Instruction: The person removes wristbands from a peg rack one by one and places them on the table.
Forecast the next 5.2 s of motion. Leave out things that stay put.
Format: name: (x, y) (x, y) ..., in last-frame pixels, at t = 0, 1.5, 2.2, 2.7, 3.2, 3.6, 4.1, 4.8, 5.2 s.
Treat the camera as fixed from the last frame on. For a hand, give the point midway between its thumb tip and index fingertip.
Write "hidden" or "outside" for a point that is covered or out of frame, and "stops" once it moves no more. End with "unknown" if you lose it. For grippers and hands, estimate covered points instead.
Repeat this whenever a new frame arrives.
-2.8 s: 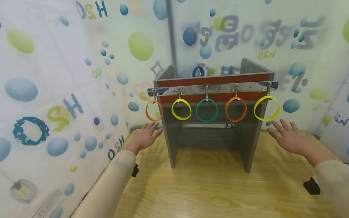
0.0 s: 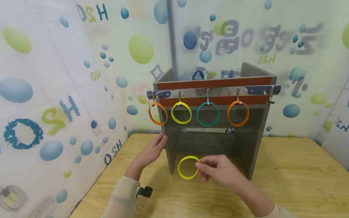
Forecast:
yellow wristband: (189, 168) (172, 194) stops
orange wristband: (238, 114) (238, 114) (238, 114) (245, 111) (254, 136) (229, 149) (220, 167) (204, 170) (199, 177)
right hand: (193, 167) (176, 195) (206, 135) (239, 116) (242, 121) (225, 143) (216, 158) (207, 167) (201, 176)

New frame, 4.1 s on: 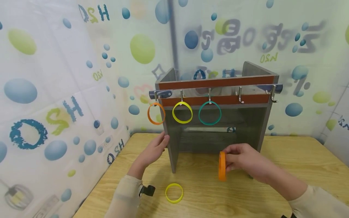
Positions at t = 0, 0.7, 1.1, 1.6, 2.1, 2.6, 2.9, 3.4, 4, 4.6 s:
orange wristband: (222, 166) (206, 169) (201, 176) (196, 184) (194, 190) (194, 192) stops
right hand: (218, 157) (209, 166) (204, 175) (198, 182) (197, 188) (196, 190) (196, 192) (198, 191) (201, 171) (202, 142)

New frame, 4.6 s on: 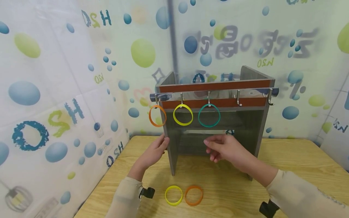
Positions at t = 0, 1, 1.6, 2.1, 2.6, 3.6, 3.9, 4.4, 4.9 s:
teal wristband: (209, 116) (209, 116) (207, 112) (206, 115) (207, 115) (206, 142) (207, 153) (210, 163) (211, 172)
right hand: (201, 143) (203, 126) (203, 120) (203, 123) (204, 124) (205, 150) (206, 159) (209, 171) (211, 179)

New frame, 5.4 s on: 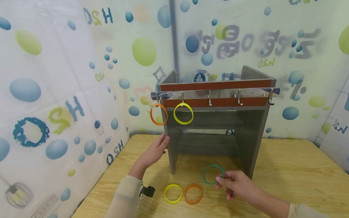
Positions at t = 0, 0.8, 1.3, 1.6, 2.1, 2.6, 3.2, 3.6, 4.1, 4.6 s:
teal wristband: (214, 174) (213, 187) (213, 192) (213, 195) (214, 197) stops
right hand: (214, 182) (214, 195) (213, 200) (214, 202) (219, 201) (213, 183) (196, 150) (192, 135) (185, 125) (186, 120)

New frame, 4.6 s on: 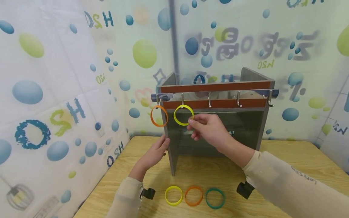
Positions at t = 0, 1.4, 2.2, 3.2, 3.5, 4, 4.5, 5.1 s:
yellow wristband: (184, 115) (193, 124) (209, 139) (228, 161) (233, 167) (239, 181) (242, 190) (242, 193)
right hand: (186, 122) (196, 127) (212, 140) (231, 163) (237, 169) (244, 183) (246, 191) (246, 195)

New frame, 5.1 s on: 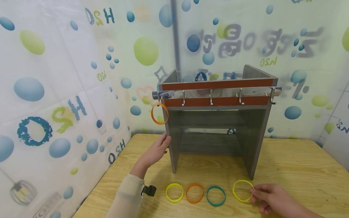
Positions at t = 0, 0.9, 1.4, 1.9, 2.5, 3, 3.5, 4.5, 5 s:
yellow wristband: (243, 191) (236, 197) (237, 202) stops
right hand: (247, 193) (242, 202) (239, 187) (220, 166) (190, 142) (171, 125) (163, 120) (162, 120) (160, 116)

